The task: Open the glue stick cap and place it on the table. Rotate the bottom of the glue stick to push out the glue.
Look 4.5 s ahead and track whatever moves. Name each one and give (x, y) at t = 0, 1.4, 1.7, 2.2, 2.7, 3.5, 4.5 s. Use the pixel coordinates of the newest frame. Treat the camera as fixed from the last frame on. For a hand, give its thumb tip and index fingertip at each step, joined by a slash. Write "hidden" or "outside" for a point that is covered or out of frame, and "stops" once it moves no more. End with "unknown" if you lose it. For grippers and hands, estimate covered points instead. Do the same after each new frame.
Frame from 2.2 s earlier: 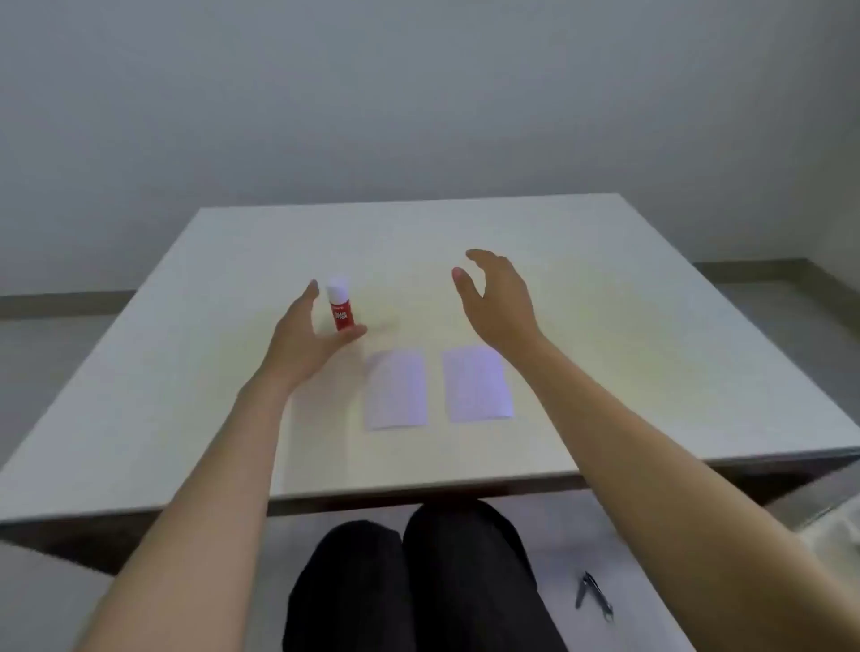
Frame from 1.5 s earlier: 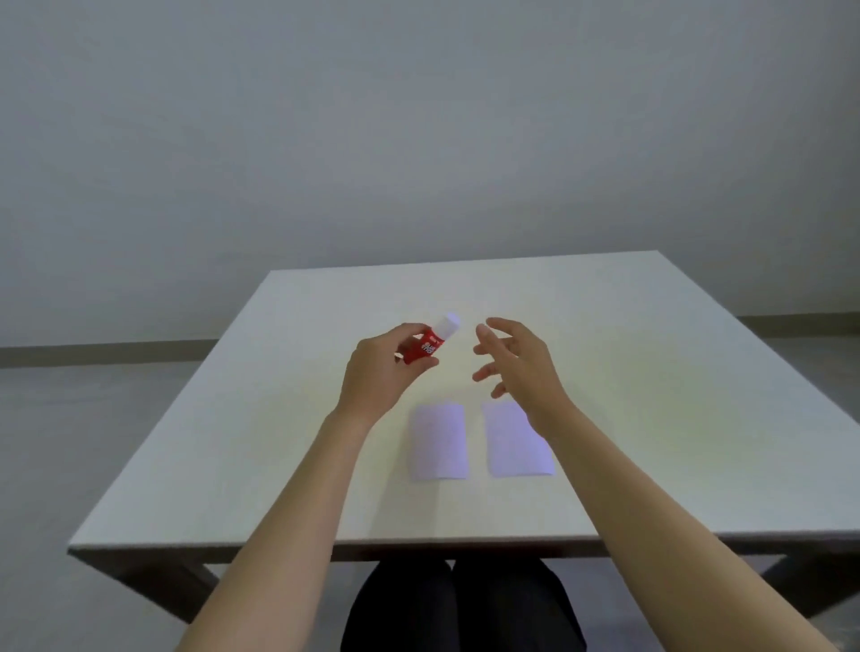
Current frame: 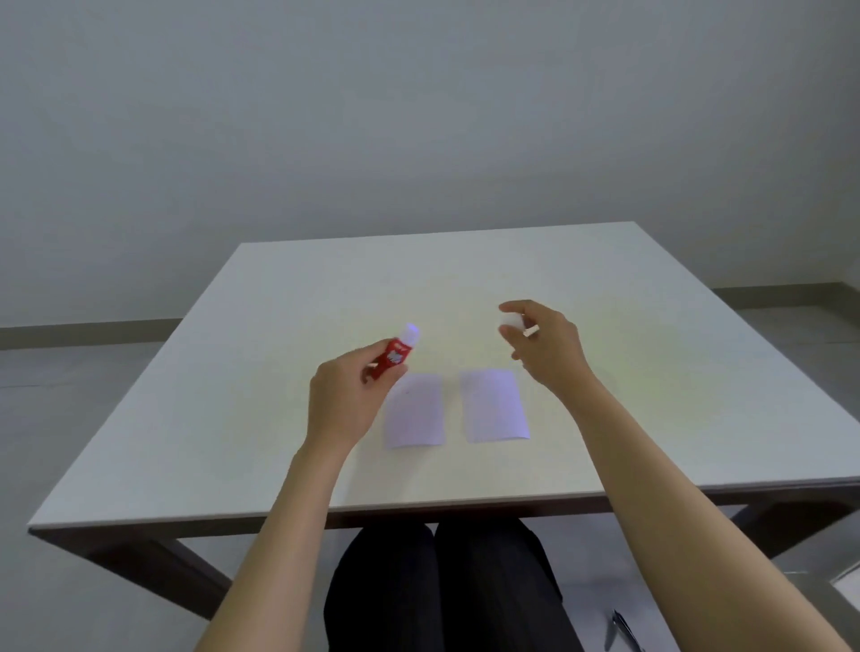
red and white glue stick: (392, 355) (367, 346) (407, 349) (421, 332) (428, 311) (405, 311) (396, 320)
small white glue cap: (515, 323) (528, 341) stops
left hand: (401, 363)/(401, 342) (371, 348)/(372, 341) (405, 344)/(410, 332) (411, 316)/(421, 308) (419, 302)/(424, 295) (395, 297)/(403, 291) (388, 304)/(398, 301)
right hand: (505, 327)/(501, 308) (526, 348)/(532, 311) (447, 334)/(445, 316) (437, 326)/(412, 353) (447, 328)/(438, 330) (431, 330)/(414, 339) (425, 327)/(403, 350)

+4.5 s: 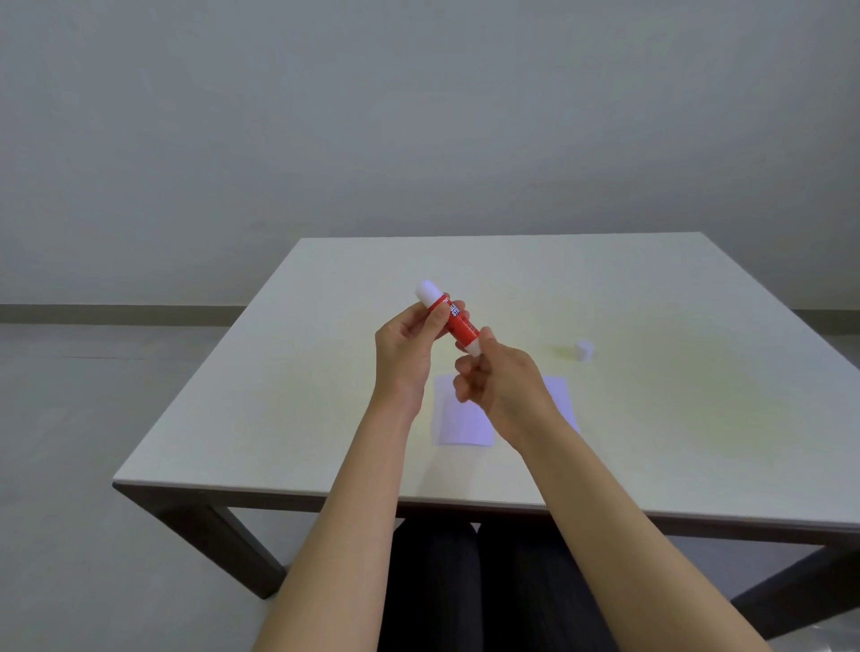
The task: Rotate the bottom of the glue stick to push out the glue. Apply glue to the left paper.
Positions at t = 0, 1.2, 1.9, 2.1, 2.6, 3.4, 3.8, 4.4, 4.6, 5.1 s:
red and white glue stick: (453, 320) (474, 368) (487, 373) (473, 401) (485, 403) (505, 400) (480, 387) (504, 369) (505, 377) (472, 394)
left hand: (447, 304)/(456, 301) (449, 430)/(447, 371) (449, 440)/(445, 371) (450, 441)/(445, 370) (448, 441)/(443, 371) (449, 438)/(444, 370) (450, 440)/(444, 369) (450, 440)/(444, 370) (450, 439)/(444, 369) (449, 446)/(441, 369)
right hand: (481, 329)/(458, 351) (480, 361)/(479, 362) (492, 367)/(489, 370) (476, 393)/(473, 395) (490, 390)/(487, 397) (510, 384)/(513, 395) (485, 373)/(483, 382) (511, 358)/(509, 366) (514, 365)/(511, 373) (478, 384)/(477, 393)

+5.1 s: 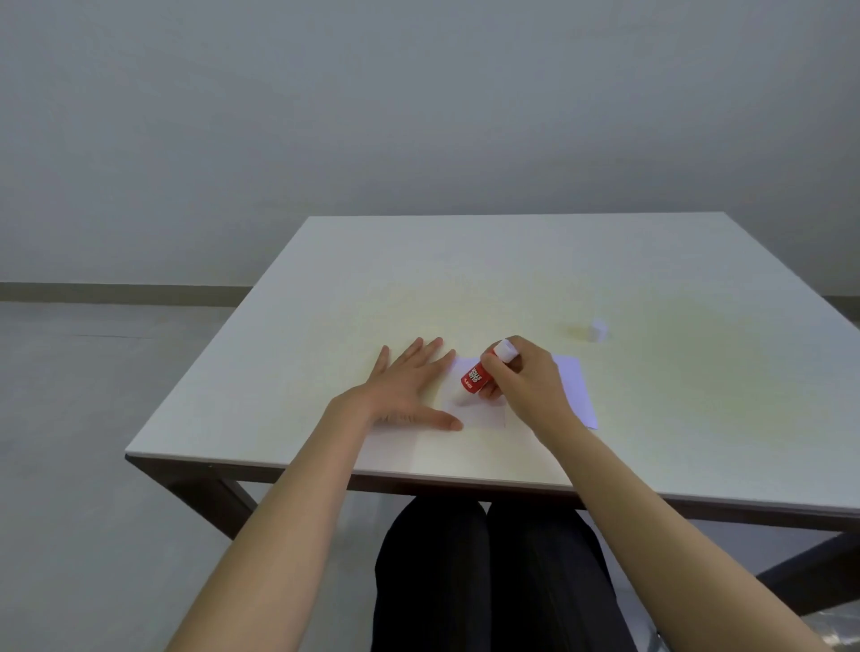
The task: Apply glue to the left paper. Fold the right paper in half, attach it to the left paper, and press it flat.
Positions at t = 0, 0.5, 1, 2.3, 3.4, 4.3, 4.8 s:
red and white glue stick: (484, 372) (512, 353) (470, 329) (395, 306) stops
white paper slip with a printed line on one side: (473, 399) (473, 399) (473, 399) (474, 380) (572, 340) (563, 380) (565, 383)
left hand: (459, 424)/(452, 347) (461, 385)/(436, 326) (469, 319)/(474, 326) (396, 300)/(400, 313) (536, 348)/(540, 360) (532, 382)/(530, 394) (532, 384)/(526, 395)
right hand: (490, 362)/(489, 371) (529, 346)/(524, 347) (490, 346)/(488, 336) (511, 417)/(495, 424) (595, 351)/(592, 358) (587, 391)/(592, 399) (588, 393)/(591, 400)

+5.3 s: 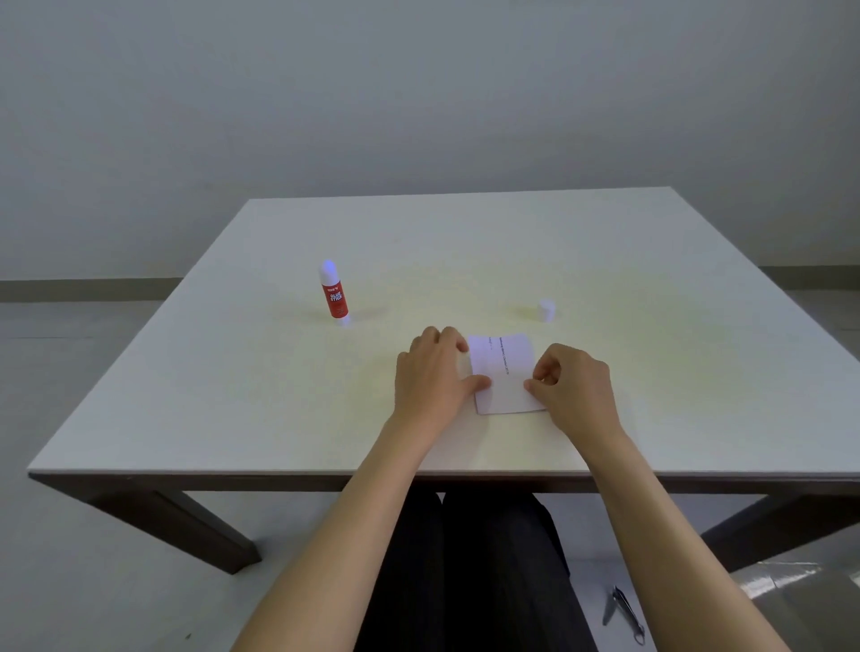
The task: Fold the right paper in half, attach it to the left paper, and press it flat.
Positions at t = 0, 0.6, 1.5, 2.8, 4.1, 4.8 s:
white paper slip with a printed line on one side: (505, 374) (480, 372) (427, 376) stops
left hand: (488, 374)/(463, 346) (480, 400)/(465, 335) (439, 409)/(430, 339) (435, 410)/(430, 334) (440, 415)/(429, 335) (440, 415)/(430, 335)
right hand: (536, 383)/(538, 382) (521, 381)/(516, 387) (425, 397)/(464, 342) (420, 396)/(428, 346) (418, 459)/(439, 380) (428, 371)/(461, 330)

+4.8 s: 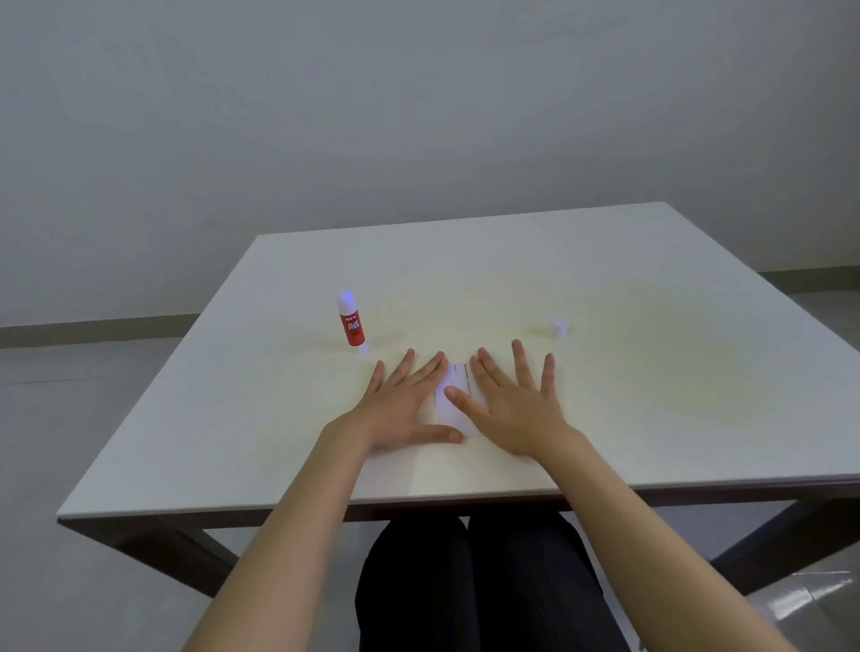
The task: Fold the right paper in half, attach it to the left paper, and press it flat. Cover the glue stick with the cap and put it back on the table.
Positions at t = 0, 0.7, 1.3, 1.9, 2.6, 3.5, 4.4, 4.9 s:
red and white glue stick: (352, 324) (352, 324) (352, 324) (352, 324) (352, 324) (437, 341) (447, 348) (477, 343)
left hand: (464, 435)/(446, 356) (452, 428)/(444, 353) (463, 437)/(443, 356) (450, 429)/(443, 353) (355, 320)/(310, 307) (441, 326)/(455, 318) (455, 342)/(453, 328) (482, 335)/(480, 325)
right hand: (449, 392)/(476, 350) (431, 427)/(441, 366) (457, 464)/(476, 388) (431, 421)/(441, 365) (456, 394)/(473, 339) (452, 382)/(412, 393) (439, 387)/(429, 393) (472, 377)/(445, 382)

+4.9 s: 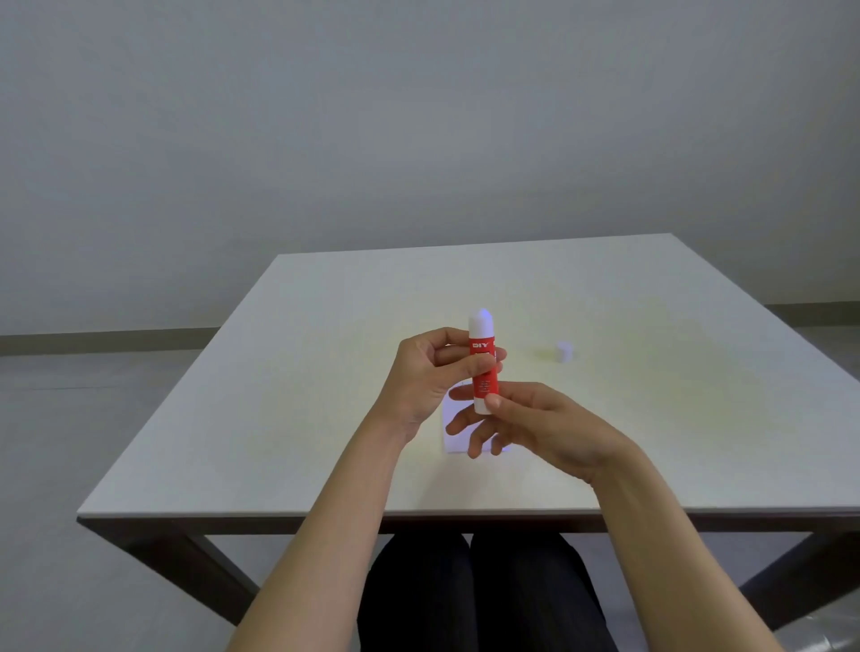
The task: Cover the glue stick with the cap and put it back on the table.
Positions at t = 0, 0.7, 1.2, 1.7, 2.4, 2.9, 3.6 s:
red and white glue stick: (484, 363) (457, 368) (450, 371) (453, 381) (455, 384) (462, 378) (386, 336)
small white glue cap: (566, 351) (539, 350) (520, 350) (481, 370) (479, 370) (482, 362) (385, 314)
left hand: (489, 356)/(488, 346) (474, 367)/(458, 357) (463, 377)/(465, 360) (471, 391)/(463, 373) (470, 389)/(452, 375) (477, 384)/(456, 373) (406, 331)/(377, 334)
right hand: (479, 396)/(452, 400) (505, 363)/(522, 321) (525, 355)/(518, 338) (488, 370)/(476, 350) (475, 366)/(477, 355) (489, 338)/(512, 392) (500, 395)/(499, 382)

